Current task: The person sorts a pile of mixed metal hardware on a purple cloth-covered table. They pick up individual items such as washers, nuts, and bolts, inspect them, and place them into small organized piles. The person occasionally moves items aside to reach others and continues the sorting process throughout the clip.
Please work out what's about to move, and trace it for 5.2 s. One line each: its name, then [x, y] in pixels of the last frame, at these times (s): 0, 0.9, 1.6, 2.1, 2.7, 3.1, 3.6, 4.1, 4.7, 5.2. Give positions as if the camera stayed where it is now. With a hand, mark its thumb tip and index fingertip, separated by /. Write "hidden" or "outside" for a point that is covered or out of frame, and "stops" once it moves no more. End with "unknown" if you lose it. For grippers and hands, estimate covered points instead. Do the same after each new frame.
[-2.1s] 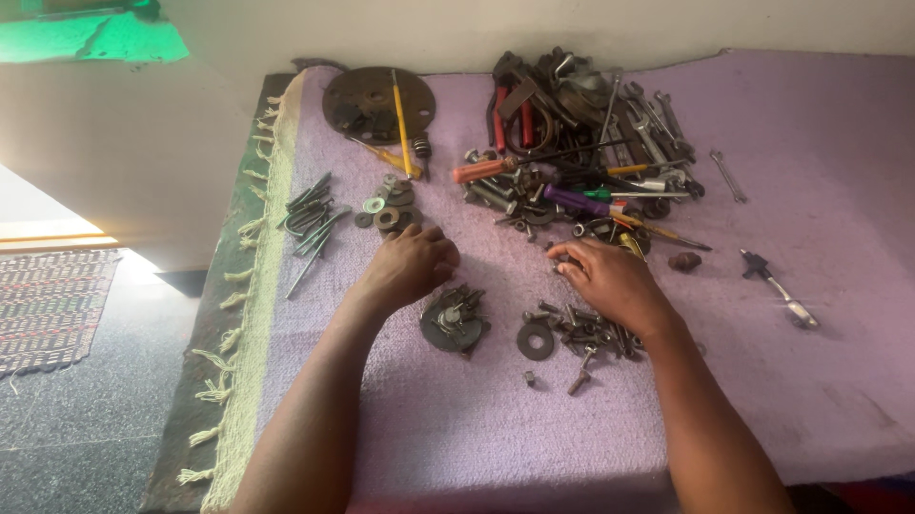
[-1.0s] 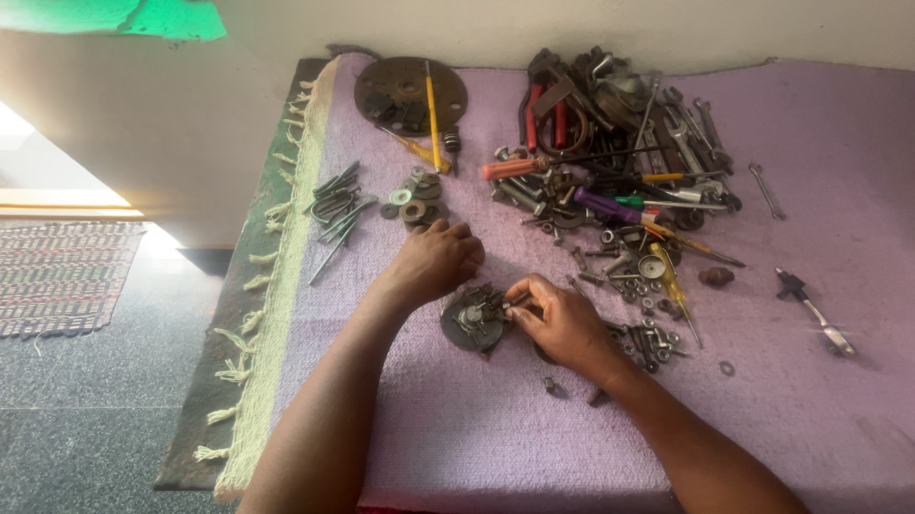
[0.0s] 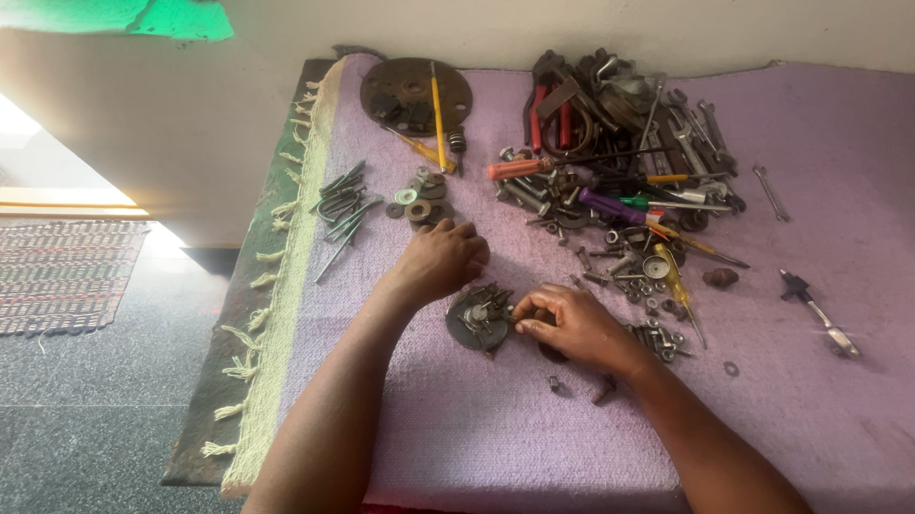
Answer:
small silver bolt: hidden [536, 299] [510, 307] [514, 304] [546, 289] [523, 296] [523, 296] [523, 296] [523, 296] hidden
right hand: [517, 329]/[516, 315] [542, 309]/[519, 290] [521, 312]/[513, 299] [526, 317]/[510, 286] [546, 285]/[542, 276] [582, 265]/[577, 262] [664, 284]/[657, 283] [633, 292]/[632, 278] [618, 291]/[627, 284] [530, 309]/[535, 305]

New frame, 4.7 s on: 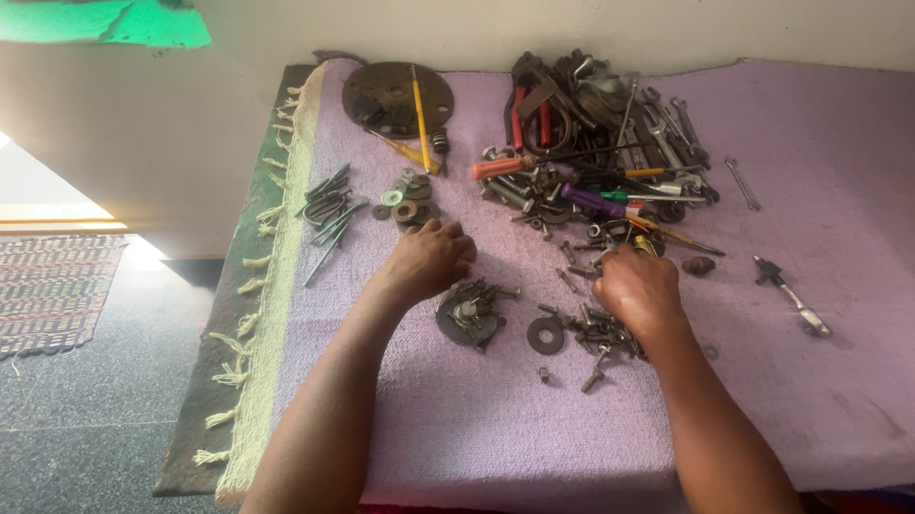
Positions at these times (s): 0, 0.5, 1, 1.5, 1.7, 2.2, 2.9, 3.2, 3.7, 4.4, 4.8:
short steel bolt: hidden hidden hidden hidden [597, 276] [509, 296] [500, 302] hidden hidden hidden hidden
shiny steel bolt: hidden hidden hidden hidden hidden hidden hidden hidden [611, 260] [502, 318] [488, 321]
right hand: [604, 282]/[612, 275] [519, 302]/[524, 299] [514, 301]/[515, 295] [597, 296]/[605, 282] [597, 289]/[604, 277] [520, 305]/[520, 300] [511, 308]/[505, 292] [619, 230]/[615, 224] [609, 282]/[612, 264] [513, 329]/[512, 319] [499, 328]/[505, 316]

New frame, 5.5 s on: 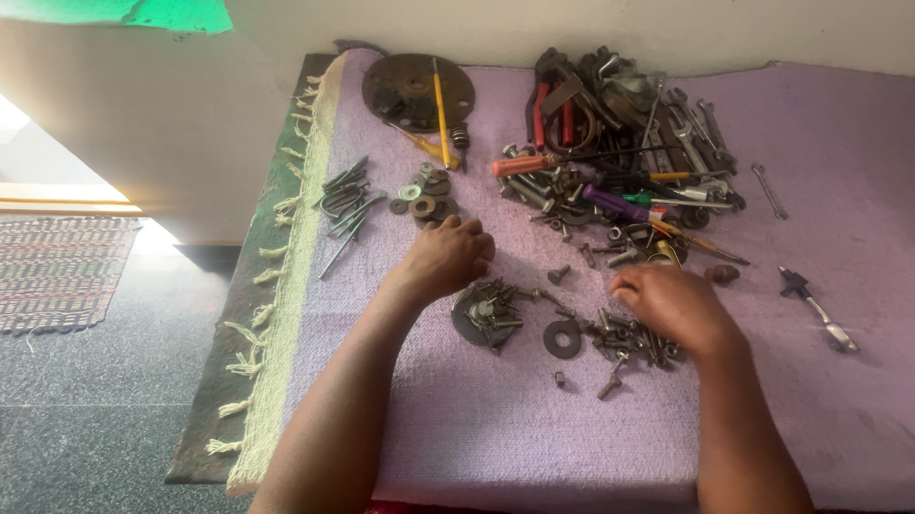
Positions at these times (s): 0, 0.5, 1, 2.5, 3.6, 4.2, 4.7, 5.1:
thin steel bolt: hidden hidden hidden hidden hidden hidden [636, 294] [590, 286]
right hand: [616, 292]/[613, 291] [532, 302]/[524, 284] [633, 242]/[632, 237] [614, 243]/[611, 236] [600, 301]/[596, 301] [611, 306]/[627, 310] [626, 308]/[623, 297] [592, 294]/[583, 286]

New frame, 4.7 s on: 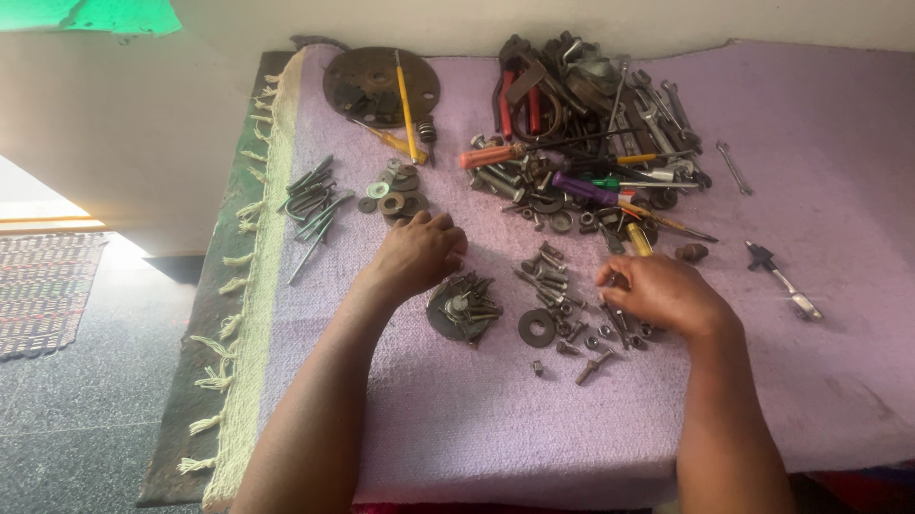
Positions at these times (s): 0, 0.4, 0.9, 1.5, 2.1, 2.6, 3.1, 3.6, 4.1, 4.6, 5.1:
thin steel bolt: [609, 283] [562, 277] [484, 329] hidden hidden hidden hidden hidden hidden hidden hidden
grey steel bolt: hidden hidden hidden hidden [589, 295] [475, 340] [483, 337] hidden hidden hidden hidden
silver hex-head bolt: hidden hidden hidden hidden hidden hidden hidden hidden [565, 340] [548, 306] [482, 319]
right hand: [600, 296]/[597, 286] [565, 285]/[556, 278] [491, 346]/[488, 338] [608, 297]/[614, 293] [594, 310]/[588, 299] [486, 356]/[490, 356] [497, 344]/[497, 348] [580, 322]/[572, 307] [573, 329]/[577, 328] [528, 315]/[513, 308] [493, 331]/[483, 324]

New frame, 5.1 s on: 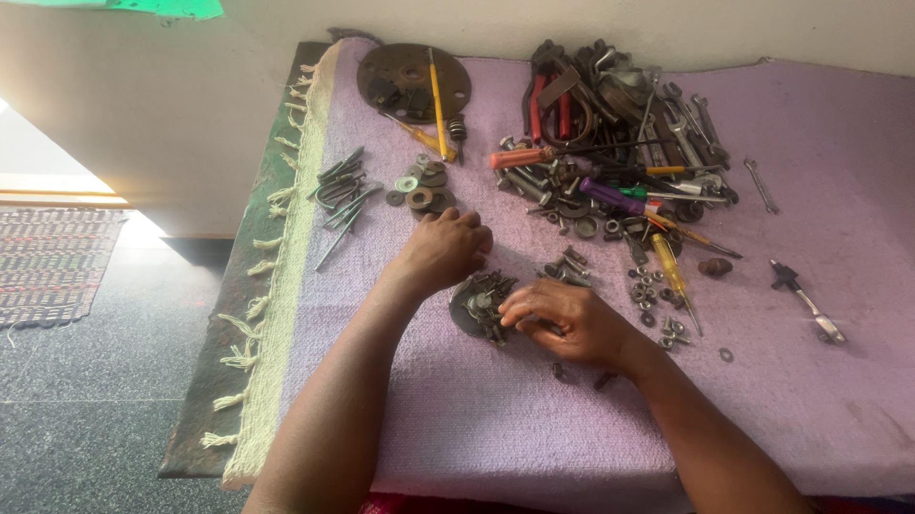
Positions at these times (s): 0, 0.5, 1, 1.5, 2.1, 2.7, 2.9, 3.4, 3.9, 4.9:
right hand: [518, 329]/[509, 322] [590, 279]/[581, 266] [563, 322]/[576, 309] [579, 328]/[594, 314] [525, 301]/[524, 289] [524, 302]/[523, 293] [546, 285]/[546, 278] [506, 338]/[501, 311] [499, 338]/[501, 304] [632, 242]/[654, 239]

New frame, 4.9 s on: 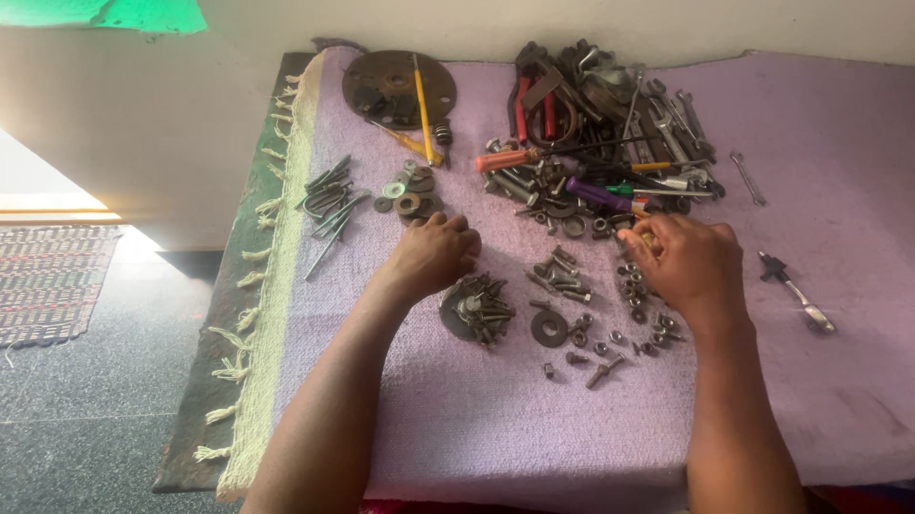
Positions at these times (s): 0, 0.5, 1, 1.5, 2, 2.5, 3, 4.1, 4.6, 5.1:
short dark bolt: [540, 304] [540, 304] [540, 304] [540, 304] [520, 288] [508, 296] hidden hidden hidden hidden
right hand: [620, 238]/[642, 236] [560, 275]/[540, 265] [619, 247]/[600, 261] [568, 315]/[543, 292] [528, 297]/[523, 286] [514, 300]/[511, 289] [537, 274]/[529, 266] [523, 308]/[523, 302] [517, 314]/[518, 307] [511, 304]/[514, 299]

